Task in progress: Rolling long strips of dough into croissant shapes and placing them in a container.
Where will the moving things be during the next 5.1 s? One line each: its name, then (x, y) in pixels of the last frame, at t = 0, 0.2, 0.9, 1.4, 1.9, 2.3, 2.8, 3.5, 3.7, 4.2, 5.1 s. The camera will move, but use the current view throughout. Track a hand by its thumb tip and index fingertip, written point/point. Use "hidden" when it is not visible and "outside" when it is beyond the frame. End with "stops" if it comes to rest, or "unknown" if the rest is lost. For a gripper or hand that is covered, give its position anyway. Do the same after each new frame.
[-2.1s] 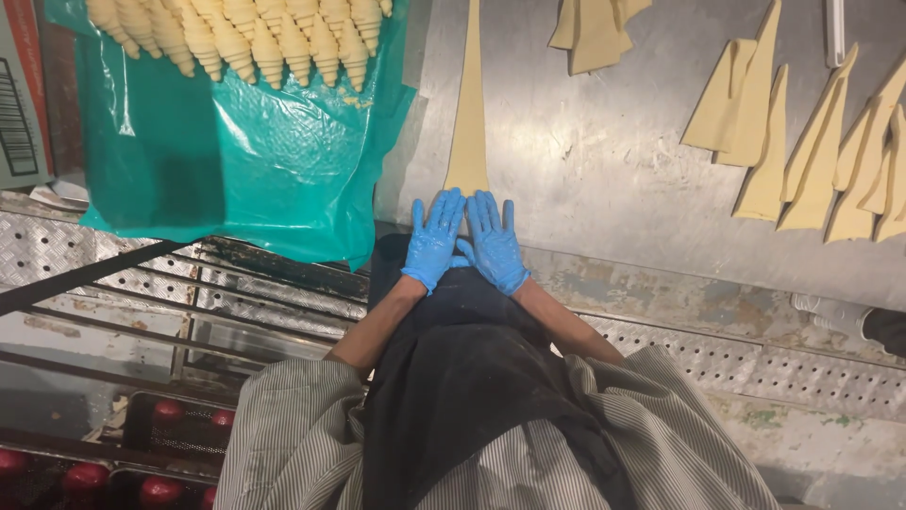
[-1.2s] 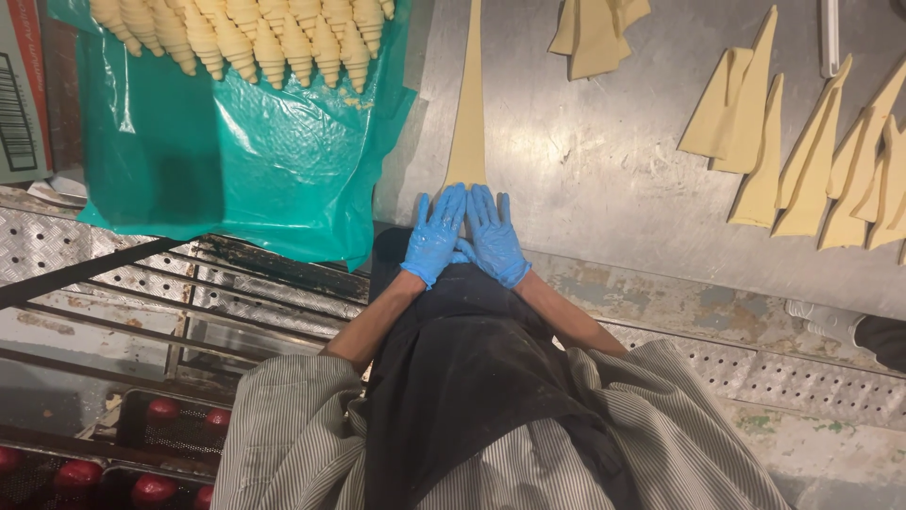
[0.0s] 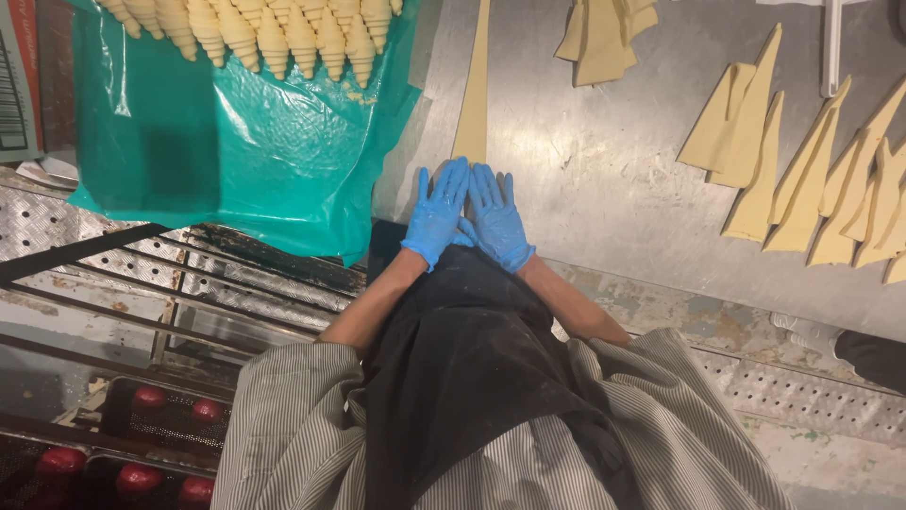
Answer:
dough triangle rolled into a croissant: (471, 130) (471, 130) (467, 155) (466, 159) (468, 157) (471, 156) (475, 148) (493, 144) (491, 159) (522, 203) (563, 244)
left hand: (469, 243)/(465, 172) (467, 249)/(466, 174) (458, 199)/(462, 187) (458, 207)/(465, 191) (460, 192)/(463, 181) (463, 190)/(468, 167) (466, 179)/(472, 153) (485, 153)/(488, 120) (476, 159)/(487, 140) (510, 216)/(523, 180) (552, 258)/(565, 215)
right hand: (459, 221)/(473, 174) (457, 224)/(470, 175) (466, 209)/(470, 186) (465, 206)/(464, 187) (466, 200)/(468, 178) (471, 192)/(473, 170) (474, 180)/(478, 157) (482, 176)/(517, 88) (496, 175)/(491, 105) (529, 224)/(520, 141) (579, 272)/(586, 174)

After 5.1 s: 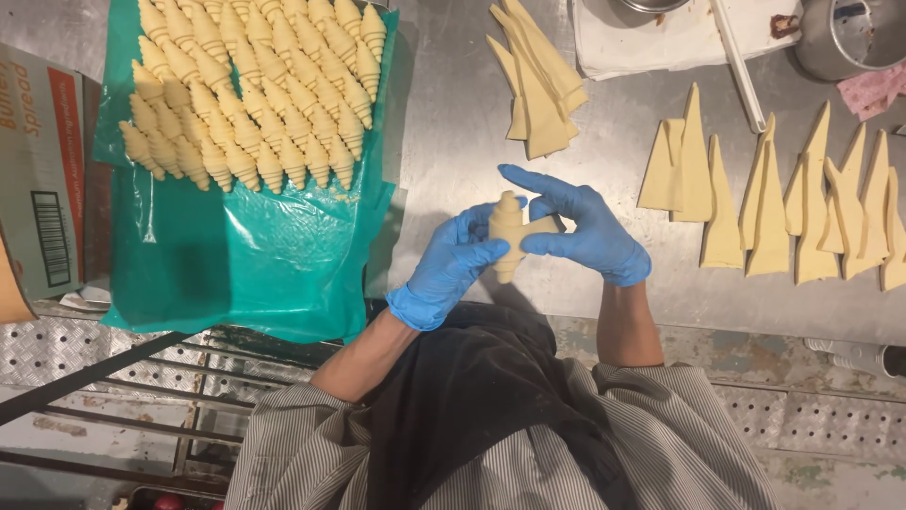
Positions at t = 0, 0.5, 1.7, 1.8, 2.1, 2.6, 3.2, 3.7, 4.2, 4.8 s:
left hand: (502, 249)/(509, 214) (500, 247)/(506, 213) (500, 245)/(510, 212) (497, 242)/(513, 212) (500, 245)/(514, 212) (501, 242)/(514, 212) (503, 247)/(512, 209) (497, 236)/(509, 203) (505, 240)/(507, 202) (485, 233)/(486, 189)
right hand: (521, 251)/(509, 170) (518, 251)/(507, 169) (529, 243)/(521, 168) (528, 240)/(522, 167) (528, 244)/(521, 169) (533, 235)/(530, 166) (532, 234)/(531, 167) (527, 228)/(531, 163) (524, 223)/(529, 162) (516, 214)/(521, 155)

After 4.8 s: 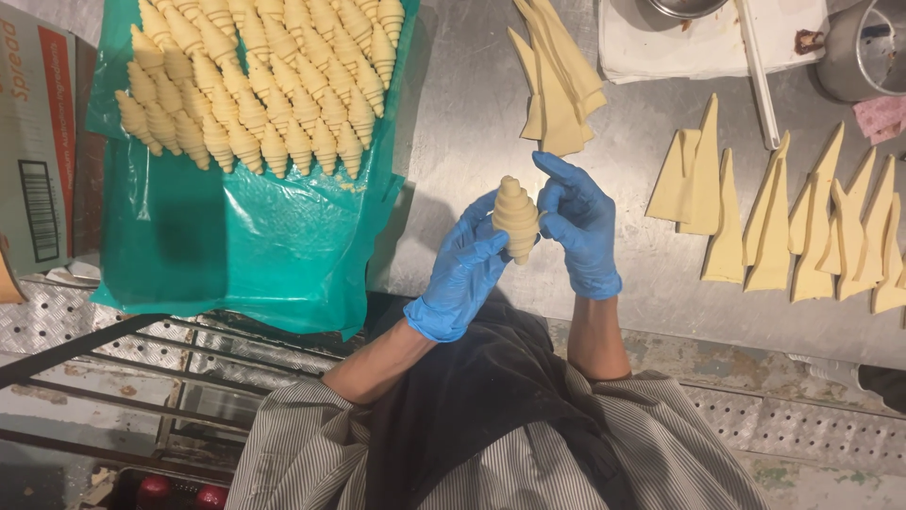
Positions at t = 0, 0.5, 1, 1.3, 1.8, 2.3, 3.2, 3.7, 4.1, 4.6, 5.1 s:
dough triangle rolled into a croissant: (515, 220) (422, 196) (301, 184) (172, 156) (119, 112) (140, 109) stops
dough triangle rolled into a croissant: (578, 65) (578, 65) (578, 65) (578, 65) (578, 65) (578, 65) (573, 38) (563, 36) (562, 24) (564, 30) (527, 94)
left hand: (501, 235)/(503, 190) (399, 203)/(407, 163) (312, 200)/(312, 183) (194, 162)/(180, 156) (154, 118)/(121, 114) (258, 184)/(248, 174) (488, 210)/(491, 193) (580, 118)/(583, 85) (587, 98)/(580, 79) (578, 97)/(575, 83) (573, 88)/(570, 74)
right hand: (535, 218)/(543, 157) (441, 203)/(426, 184) (313, 191)/(325, 188) (307, 163)/(304, 155) (441, 178)/(431, 171) (561, 143)/(590, 134) (581, 75)/(585, 54) (587, 52)/(586, 59) (594, 32)/(588, 41) (591, 45)/(592, 43) unknown

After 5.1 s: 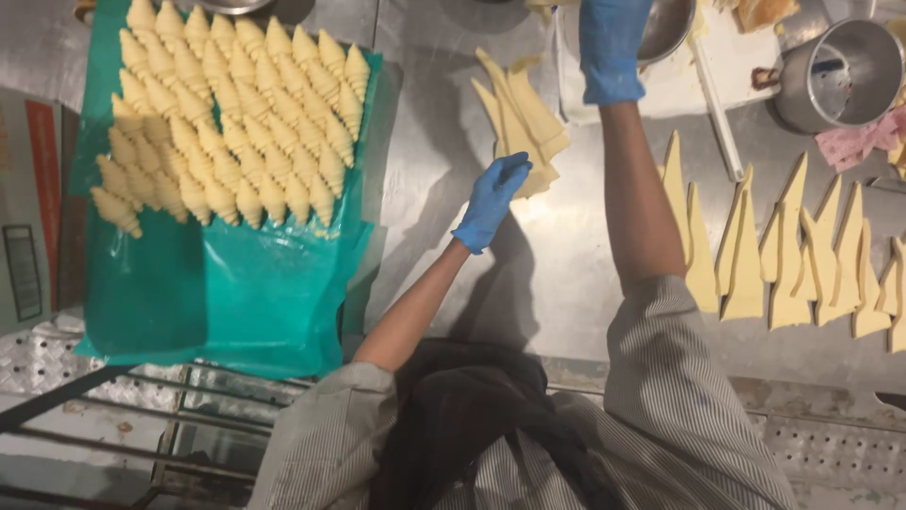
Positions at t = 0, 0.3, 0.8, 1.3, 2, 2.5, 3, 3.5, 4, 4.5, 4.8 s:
dough triangle rolled into a croissant: (488, 171) (469, 209) (446, 310) (435, 280) (441, 245) (440, 235) (449, 258) (449, 258) (446, 269) (441, 265) (437, 266)
left hand: (525, 174)/(524, 158) (440, 255)/(477, 242) (443, 334)/(452, 313) (449, 354)/(442, 344) (468, 359)/(451, 309) (467, 353)/(451, 305) (451, 334)/(414, 287) (452, 383)/(426, 321) (446, 377)/(442, 325) (441, 358)/(437, 315) (449, 382)/(435, 312)

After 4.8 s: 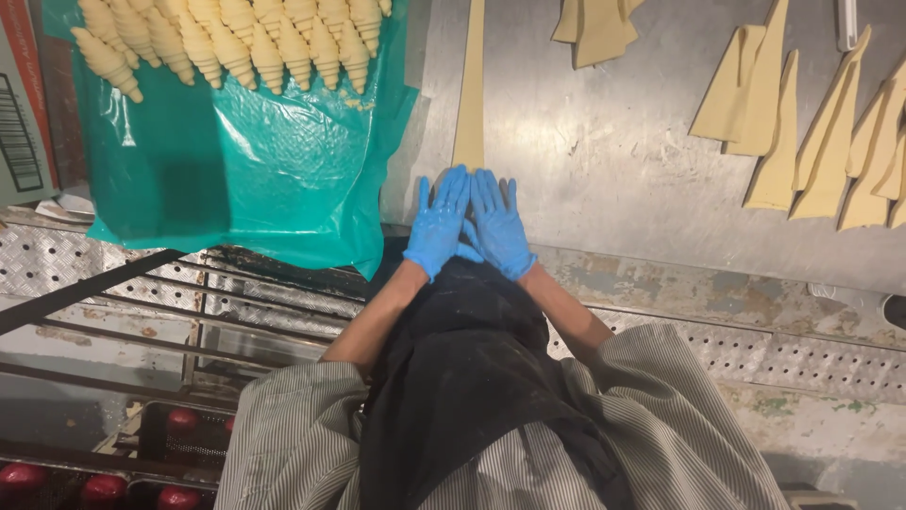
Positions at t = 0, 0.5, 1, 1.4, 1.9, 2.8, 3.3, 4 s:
dough triangle rolled into a croissant: (470, 130) (469, 124) (466, 136) (466, 133) (468, 124) (483, 112) (489, 144) (498, 180)
left hand: (474, 258)/(466, 181) (472, 209)/(466, 162) (456, 182)/(458, 167) (458, 173)/(461, 155) (460, 157)/(463, 129) (468, 114)/(472, 88) (467, 158)/(479, 118) (474, 207)/(490, 162)
right hand: (465, 226)/(476, 182) (472, 191)/(473, 170) (467, 186)/(465, 166) (467, 174)/(468, 156) (469, 158)/(469, 136) (472, 114)/(487, 21) (485, 171)/(463, 81) (507, 210)/(486, 107)

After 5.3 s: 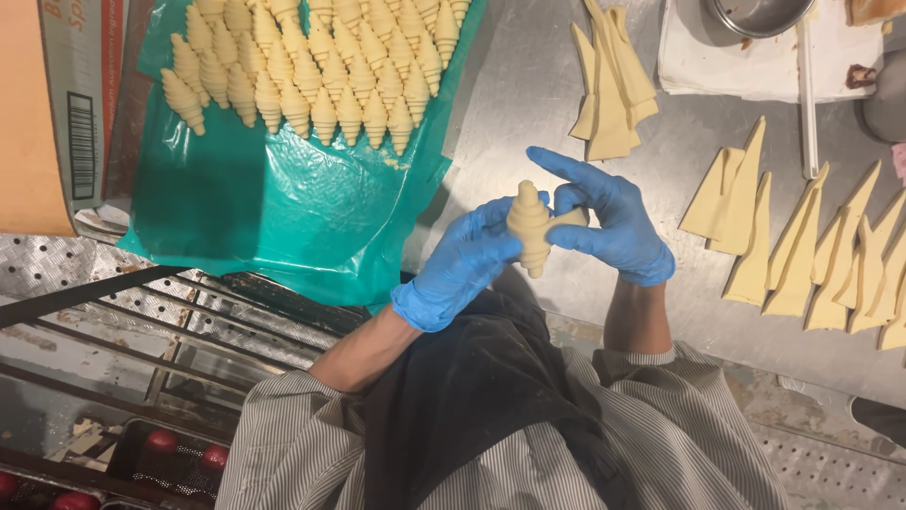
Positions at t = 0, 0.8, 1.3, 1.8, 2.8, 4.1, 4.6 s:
dough triangle rolled into a croissant: (529, 227) (528, 227) (528, 224) (533, 223) (524, 216) (219, 80) (222, 100)
left hand: (512, 243)/(525, 204) (519, 242)/(529, 202) (520, 246)/(530, 202) (522, 244)/(532, 198) (528, 245)/(531, 193) (239, 86)/(200, 71) (242, 105)/(202, 97)
right hand: (543, 243)/(539, 156) (545, 239)/(542, 159) (546, 238)/(544, 158) (551, 233)/(553, 155) (546, 221)/(551, 149) (476, 170)/(482, 149) (574, 166)/(581, 150)

